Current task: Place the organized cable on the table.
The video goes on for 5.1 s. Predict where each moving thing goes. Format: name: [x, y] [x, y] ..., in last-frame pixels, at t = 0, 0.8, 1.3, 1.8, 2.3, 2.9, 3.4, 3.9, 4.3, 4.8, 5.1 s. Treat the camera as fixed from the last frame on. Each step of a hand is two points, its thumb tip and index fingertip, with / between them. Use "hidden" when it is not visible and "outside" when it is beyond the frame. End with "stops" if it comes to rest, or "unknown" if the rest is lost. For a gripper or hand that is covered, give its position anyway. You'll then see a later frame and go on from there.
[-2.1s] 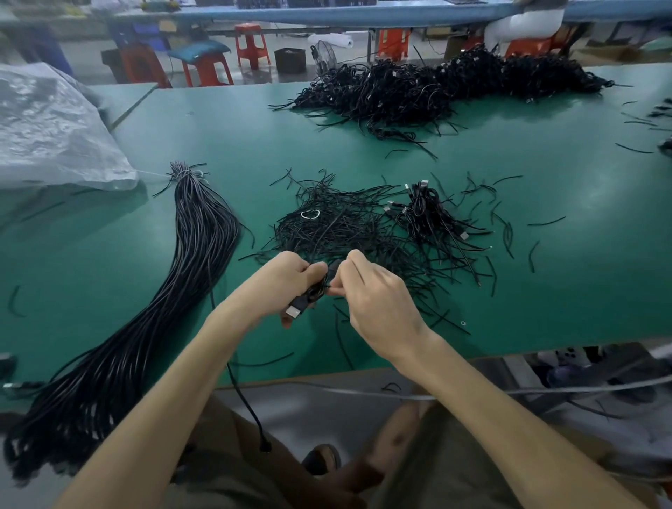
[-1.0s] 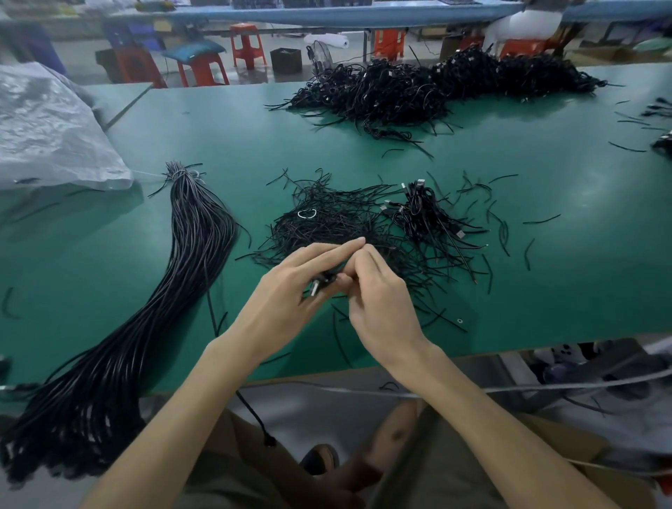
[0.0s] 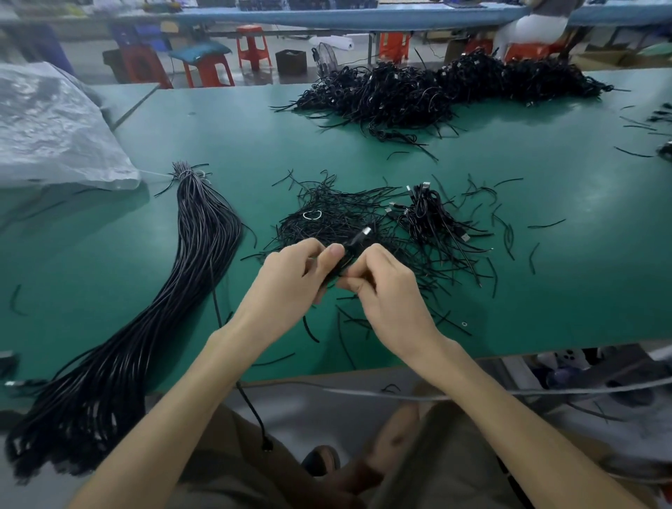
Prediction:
black USB cable: [344, 257] [422, 197] [430, 197] hidden hidden hidden hidden hidden hidden hidden hidden
black USB cable: [216, 306] [222, 320] [232, 291] [318, 234] [370, 218] [363, 273] [388, 290] [365, 252] [330, 282] [317, 255] [300, 261]
left hand: [338, 243]/[326, 278] [228, 269]/[201, 275] [236, 252]/[238, 270] [357, 255]/[351, 272] [269, 223]/[291, 212] [234, 220]/[253, 231] [322, 283]/[308, 332] [312, 242]/[326, 231] [276, 194]/[297, 210] [310, 252]/[324, 245] [281, 223]/[323, 223]
right hand: [345, 274]/[356, 282] [414, 202]/[422, 212] [435, 182]/[447, 202] [363, 266]/[322, 223] [448, 233]/[427, 232] [478, 295]/[440, 277] [481, 282]/[443, 267] [431, 267]/[396, 267] [384, 303]/[360, 305] [337, 251]/[362, 277] [313, 276]/[335, 308]

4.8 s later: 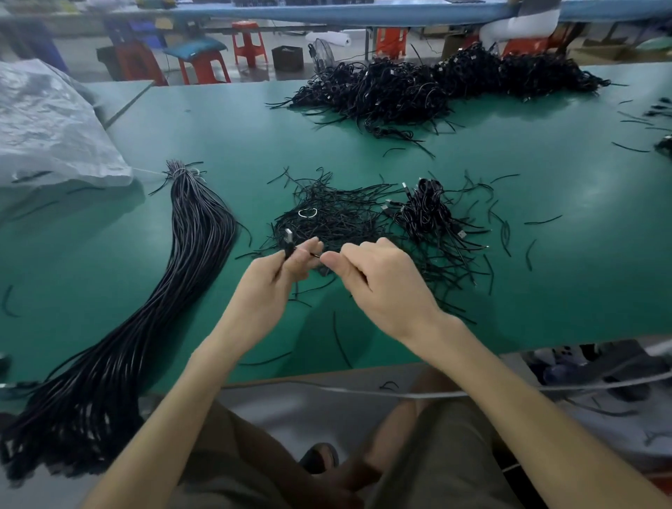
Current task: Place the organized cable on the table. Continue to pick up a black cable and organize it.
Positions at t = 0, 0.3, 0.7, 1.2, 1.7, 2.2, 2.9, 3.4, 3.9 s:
black USB cable: [310, 253] [292, 259] [327, 293] [295, 275] [288, 274] [290, 284] [314, 301] [308, 306] [317, 301]
left hand: [303, 250]/[318, 243] [274, 222]/[316, 220] [330, 302]/[310, 345] [288, 245]/[320, 251] [285, 241]/[289, 251] [291, 244]/[299, 276] [322, 316]/[341, 321] [319, 327]/[324, 345] [329, 318]/[330, 322]
right hand: [331, 250]/[356, 276] [306, 275]/[329, 307] [359, 242]/[383, 277] [332, 254]/[352, 294] [313, 283]/[325, 310] [292, 312]/[297, 268] [301, 326]/[299, 296] [287, 341]/[298, 319] [305, 336]/[301, 312]

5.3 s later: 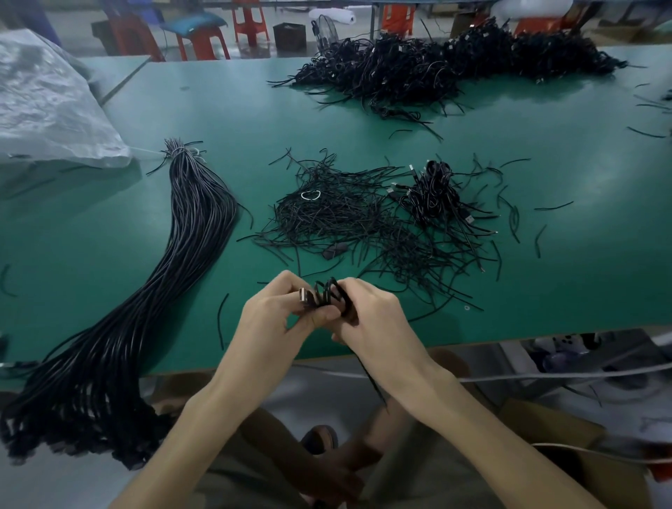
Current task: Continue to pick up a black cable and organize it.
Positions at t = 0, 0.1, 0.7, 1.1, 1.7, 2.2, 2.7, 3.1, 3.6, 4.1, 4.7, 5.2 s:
black USB cable: [332, 297] [329, 299] [313, 305] [321, 313] [323, 301] [249, 213] [255, 217] [253, 216] [257, 217] [256, 217] [304, 240] [294, 237]
black twist tie: hidden hidden hidden hidden hidden hidden hidden hidden hidden [335, 238] [308, 245] [299, 249]
left hand: [337, 309]/[331, 319] [336, 311]/[326, 313] [327, 316]/[322, 300] [321, 314]/[307, 331] [322, 299]/[315, 315] [246, 221]/[258, 240] [252, 224]/[265, 245] [250, 223]/[264, 244] [253, 224]/[266, 244] [253, 224]/[268, 246] [296, 237]/[298, 260] [281, 232]/[290, 258]
right hand: [329, 317]/[332, 305] [333, 317]/[332, 305] [356, 326]/[333, 318] [355, 330]/[335, 323] [339, 298]/[331, 302] [292, 258]/[317, 235] [313, 257]/[320, 261] [319, 253]/[325, 257] [311, 256]/[322, 262] [331, 237]/[334, 244] [310, 243]/[319, 245] [299, 255]/[314, 245]

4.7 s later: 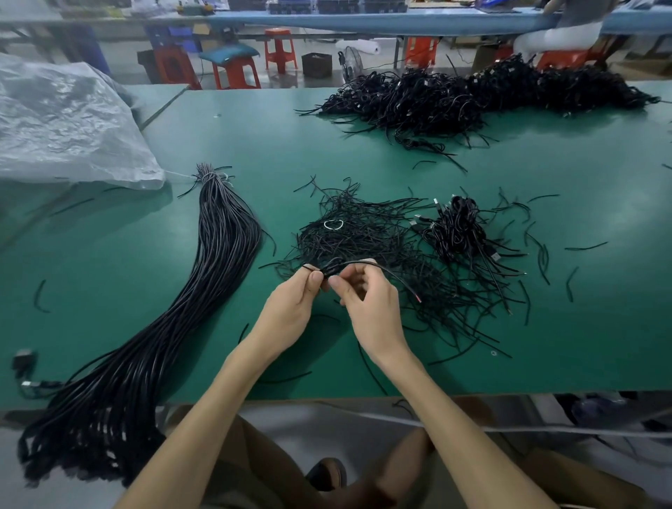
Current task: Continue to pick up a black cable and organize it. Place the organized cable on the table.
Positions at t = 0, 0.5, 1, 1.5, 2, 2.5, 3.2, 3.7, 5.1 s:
black USB cable: [327, 273] [316, 270] [323, 280] [317, 275] [310, 276] [314, 287] [322, 279] [334, 267] [338, 288]
black twist tie: [330, 278] [320, 282] [313, 296] [316, 289] [306, 290] hidden hidden hidden hidden
left hand: [318, 270]/[319, 292] [303, 264]/[311, 290] [311, 268]/[310, 299] [304, 262]/[303, 297] [300, 264]/[293, 296] [305, 276]/[291, 295] [308, 263]/[315, 284] [320, 273]/[336, 247] [339, 269]/[357, 267]
right hand: [332, 276]/[341, 279] [321, 288]/[336, 279] [311, 299]/[313, 254] [321, 288]/[324, 291] [308, 293]/[319, 278] [315, 295]/[322, 294] [327, 286]/[345, 299] [336, 279]/[351, 298] [348, 293]/[358, 302]

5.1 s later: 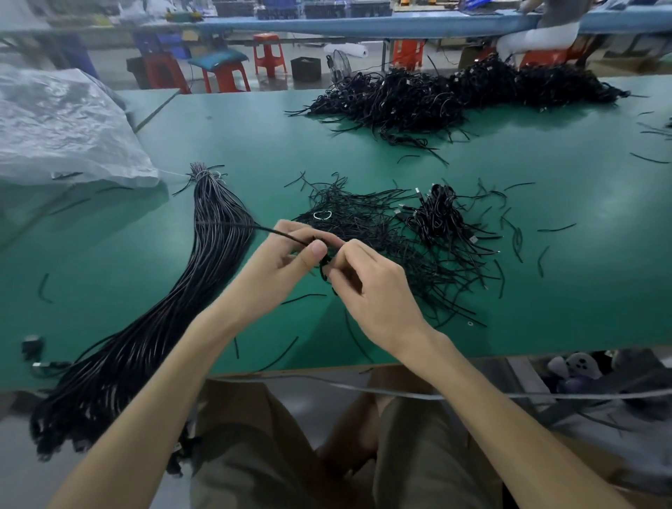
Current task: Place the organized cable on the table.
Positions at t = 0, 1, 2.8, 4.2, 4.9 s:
black USB cable: [324, 262] [304, 274] hidden hidden hidden
black USB cable: hidden hidden [325, 284] [353, 227] [367, 271]
left hand: [324, 244]/[341, 243] [325, 260]/[311, 284] [321, 277]/[313, 292] [108, 165]/[180, 173] [284, 289]/[267, 325]
right hand: [334, 267]/[343, 275] [343, 270]/[352, 249] [331, 285]/[330, 285] [411, 256]/[402, 276] [417, 252]/[407, 275]

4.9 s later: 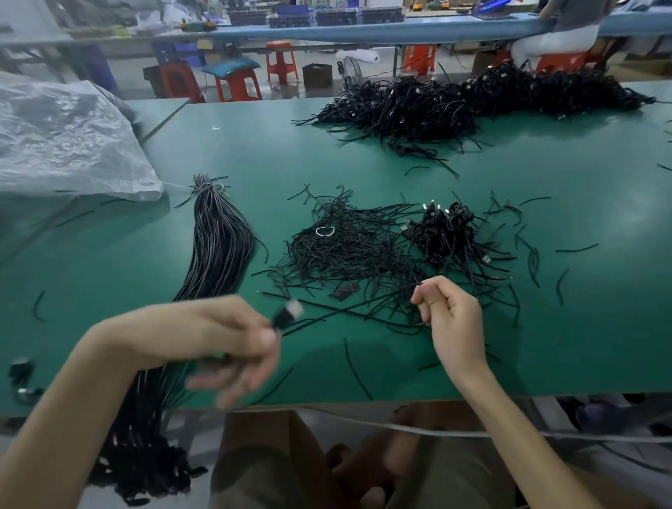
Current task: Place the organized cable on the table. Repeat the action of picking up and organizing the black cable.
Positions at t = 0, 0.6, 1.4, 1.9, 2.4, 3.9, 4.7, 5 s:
black USB cable: [368, 302] [309, 281] [294, 279] [298, 269] [342, 283] [380, 304] [365, 321] [369, 323]
left hand: [276, 325]/[255, 366] [277, 240]/[300, 226] [259, 233]/[274, 224] [299, 272]/[303, 251] [335, 248]/[367, 264] [375, 307]/[379, 310] [348, 326]/[355, 298] [333, 330]/[360, 293]
right hand: [423, 280]/[412, 304] [368, 324]/[369, 337] [370, 315]/[377, 330] [385, 305]/[389, 324] [379, 309]/[383, 318] [367, 321]/[372, 320] [385, 333]/[372, 327] [388, 332]/[374, 330]

